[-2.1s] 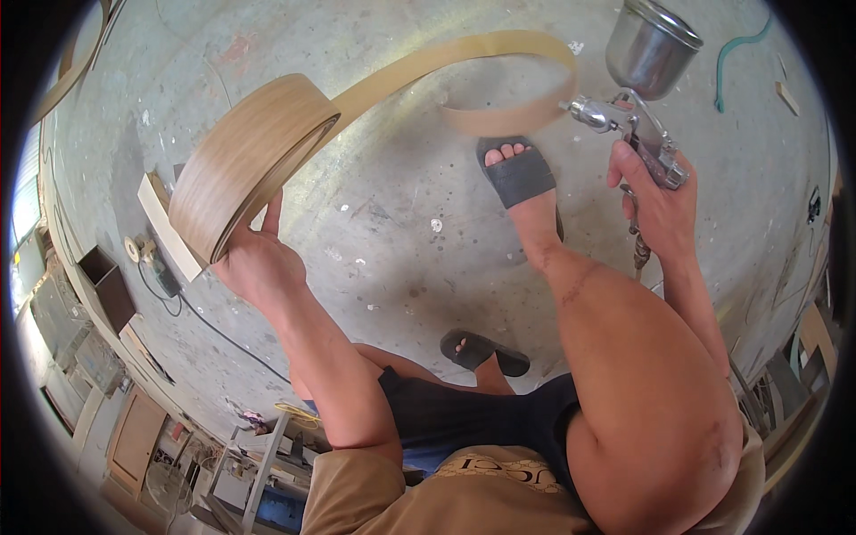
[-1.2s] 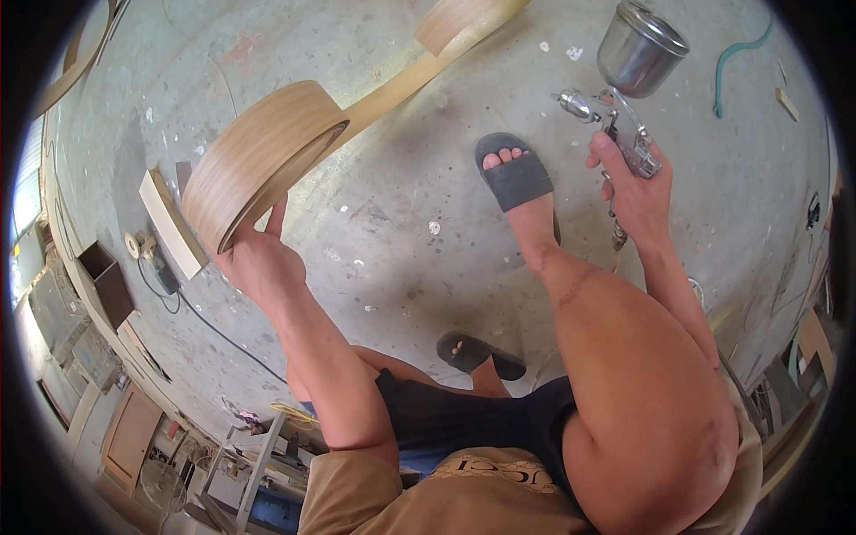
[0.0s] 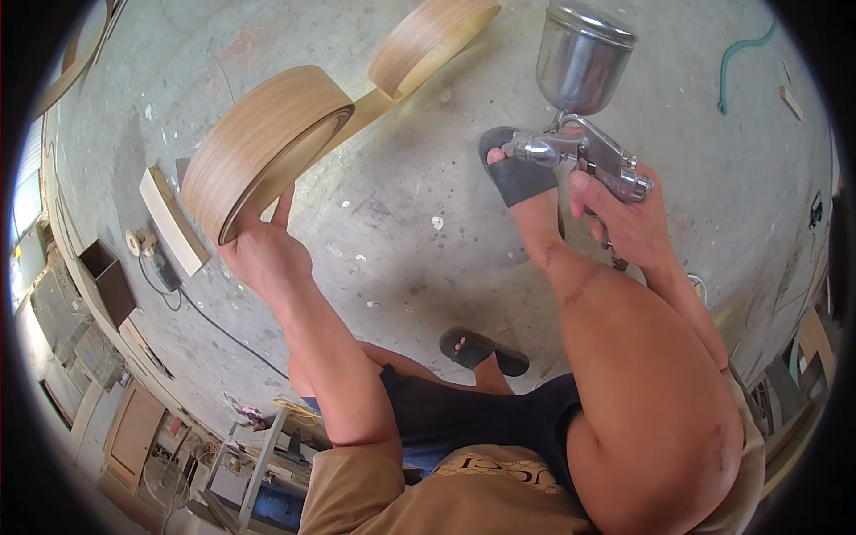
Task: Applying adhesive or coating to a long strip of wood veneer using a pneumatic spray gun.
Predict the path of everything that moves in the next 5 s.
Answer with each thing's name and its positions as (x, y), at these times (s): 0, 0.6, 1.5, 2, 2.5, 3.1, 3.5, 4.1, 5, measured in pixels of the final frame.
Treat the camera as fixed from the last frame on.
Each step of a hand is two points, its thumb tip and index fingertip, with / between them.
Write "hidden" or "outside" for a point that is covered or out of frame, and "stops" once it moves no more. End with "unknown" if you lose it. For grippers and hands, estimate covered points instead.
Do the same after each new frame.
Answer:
coiled wood veneer strip: (262, 144) (258, 147) (259, 149) (244, 158) (231, 194) (237, 210) (223, 274) (229, 265) (194, 276)
metal spray gun with cup: (578, 136) (621, 117) (621, 114) (623, 132) (618, 152) stops
left hand: (240, 185)/(219, 174) (237, 185)/(220, 176) (239, 186)/(221, 178) (232, 194)/(215, 183) (237, 210)/(228, 199) (256, 218)/(248, 200) (250, 304)/(176, 288) (220, 287)/(199, 277) (218, 276)/(224, 258)
right hand: (574, 179)/(563, 144) (607, 143)/(600, 127) (604, 141)/(602, 115) (607, 153)/(613, 133) (627, 195)/(636, 184) (267, 206)/(250, 168) (235, 249)/(217, 227) (320, 227)/(262, 208) outside

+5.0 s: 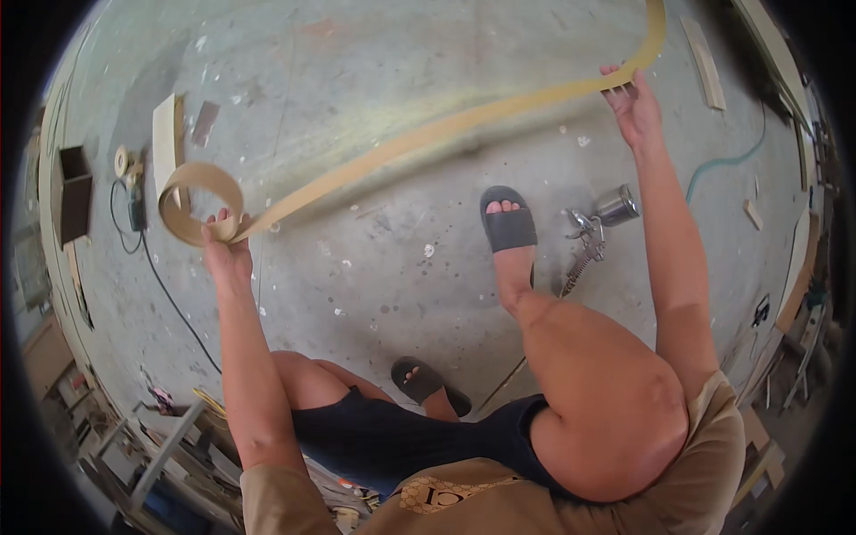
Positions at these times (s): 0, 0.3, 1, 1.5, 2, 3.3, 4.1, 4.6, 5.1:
coiled wood veneer strip: (201, 203) (209, 185) (242, 188) (278, 167) (298, 134) (358, 188) (337, 167) (334, 139) (344, 135)
left hand: (203, 227)/(213, 214) (217, 199)/(230, 185) (263, 188)/(265, 177) (292, 172)/(291, 165) (298, 151)/(298, 149) (351, 186)/(348, 183) (325, 191)/(317, 187) (317, 161)/(305, 155) (318, 156)/(303, 147)
right hand: (634, 70)/(618, 63) (628, 97)/(617, 91) (616, 80)/(610, 90) (632, 78)/(638, 87) (585, 62)/(602, 50) (384, 156)/(348, 158) (492, 140)/(489, 115) (482, 152)/(485, 120) (474, 139)/(488, 110)

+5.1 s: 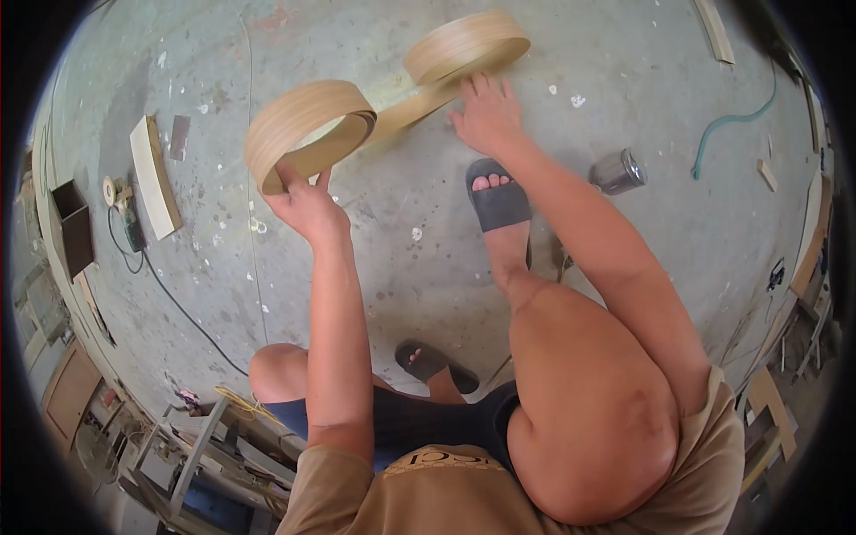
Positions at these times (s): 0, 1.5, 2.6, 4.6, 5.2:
coiled wood veneer strip: (308, 131) (285, 152) stops
left hand: (280, 162)/(266, 154) (375, 167)/(354, 129) (442, 173)/(409, 131) (502, 128)/(470, 81) unknown
right hand: (454, 110)/(467, 77) (474, 122)/(480, 77) (439, 52)/(421, 26) (632, 11)/(612, 7) (680, 24)/(650, 16)

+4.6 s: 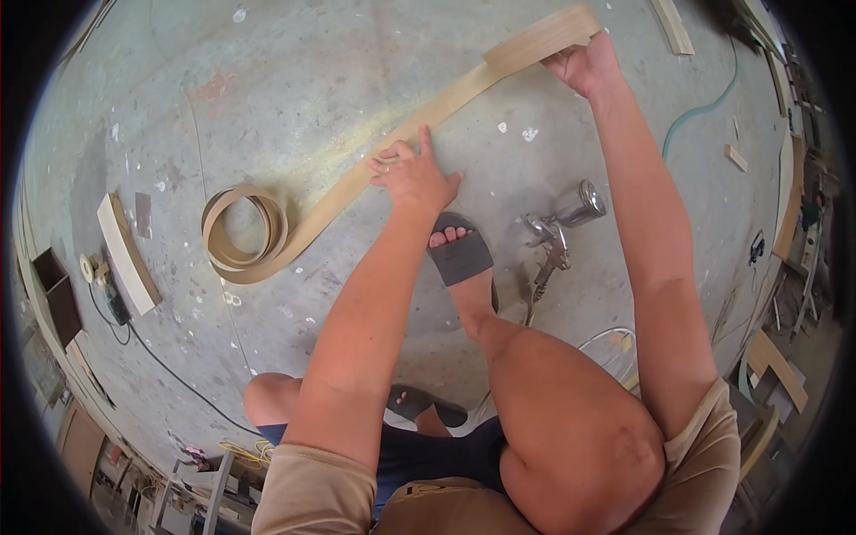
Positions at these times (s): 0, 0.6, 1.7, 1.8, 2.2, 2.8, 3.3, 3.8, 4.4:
coiled wood veneer strip: (246, 233) (249, 232) (254, 227) (255, 226) (260, 215) (259, 226) (263, 244) (271, 238) (352, 194)
metal spray gun with cup: (555, 227) (555, 227) (555, 227) (555, 227) (555, 227) (555, 227) (555, 227) (618, 299) (616, 307)
right hand: (589, 26)/(566, 24) (643, 36)/(609, 31) (675, 39)/(658, 47) (674, 26)/(658, 36) (685, 13)/(688, 20) (611, 103)/(619, 83) (558, 254)/(586, 238) (602, 313)/(608, 309) (642, 322)/(674, 317)

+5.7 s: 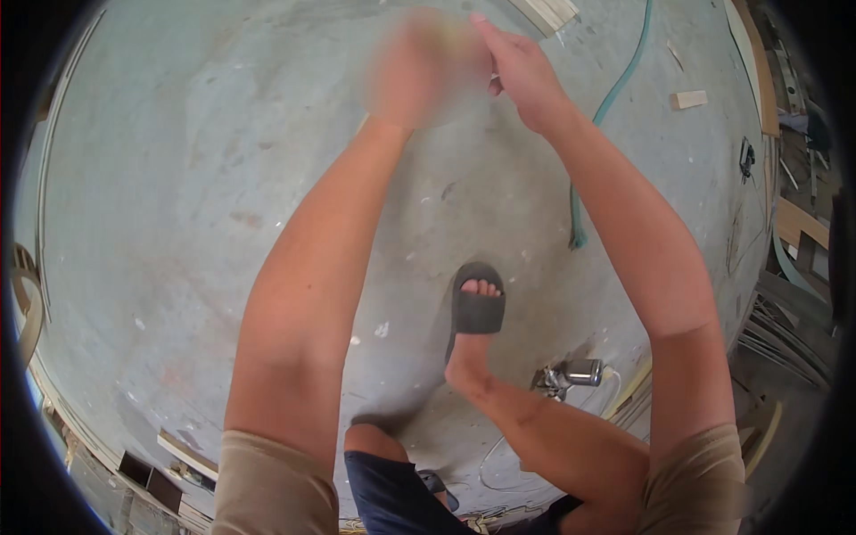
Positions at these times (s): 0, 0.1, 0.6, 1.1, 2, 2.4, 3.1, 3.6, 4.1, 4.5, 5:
coiled wood veneer strip: (366, 123) (454, 13) (453, 2) (438, 3) (239, 447) (260, 464) (257, 498) (278, 506) outside outside outside
long pale wooden board: (546, 13) (546, 13) (545, 11) (541, 7) (472, 90) (407, 182) stops
left hand: (455, 51)/(427, 10) (457, 40)/(431, 11) (450, 32)/(432, 6) (448, 27)/(422, 1) (287, 349)/(262, 340) (251, 435)/(246, 420) (268, 483)/(261, 480) (283, 479)/(277, 471) (296, 504)/(302, 489) outside outside
right hand: (474, 28)/(473, 54) (502, 23)/(509, 32) (528, 11)/outside (529, 12)/outside (516, 148)/(503, 115) (476, 303)/(423, 287) (566, 486)/(565, 475) (317, 505)/(297, 498) (286, 529)/(269, 515) outside outside

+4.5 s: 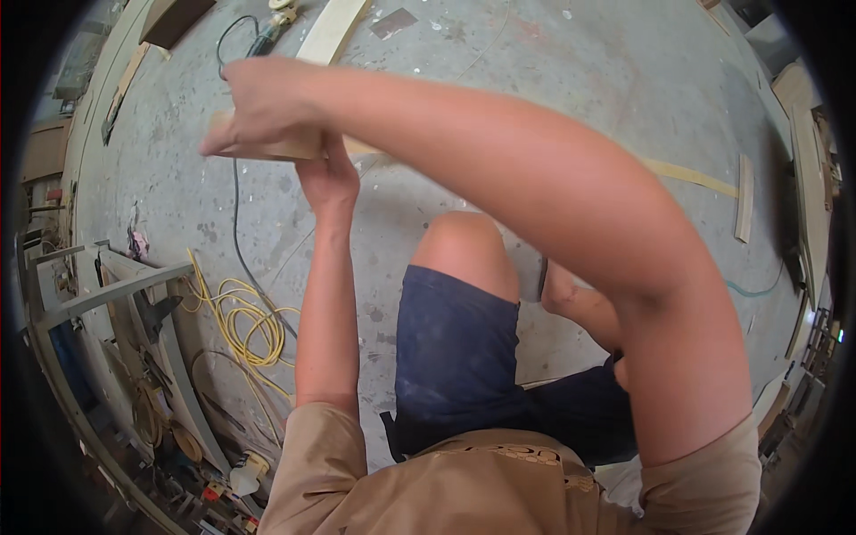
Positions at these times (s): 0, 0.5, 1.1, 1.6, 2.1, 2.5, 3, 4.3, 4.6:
coiled wood veneer strip: (272, 140) (249, 107) (245, 138) (230, 139) (240, 104) (264, 79) (256, 89) (271, 95) (282, 95)
metal spray gun with cup: (603, 387) (603, 387) (603, 387) (603, 387) (625, 375) (703, 293) (709, 272) (667, 245) (645, 232)
left hand: (331, 130)/(321, 117) (172, 95)/(238, 50) (205, 115)/(231, 100) (188, 111)/(201, 98) (192, 77)/(205, 64) (193, 57)/(211, 41) (185, 61)/(200, 42) (201, 66)/(225, 50) (210, 69)/(234, 55)
right hand: (212, 151)/(242, 95) (274, 145)/(292, 83) (559, 88)/(547, 22) (610, 382)/(606, 386) (633, 369)/(629, 368) (689, 301)/(692, 291) (698, 274)/(700, 268) (659, 261)/(659, 246) (642, 249)/(640, 233)

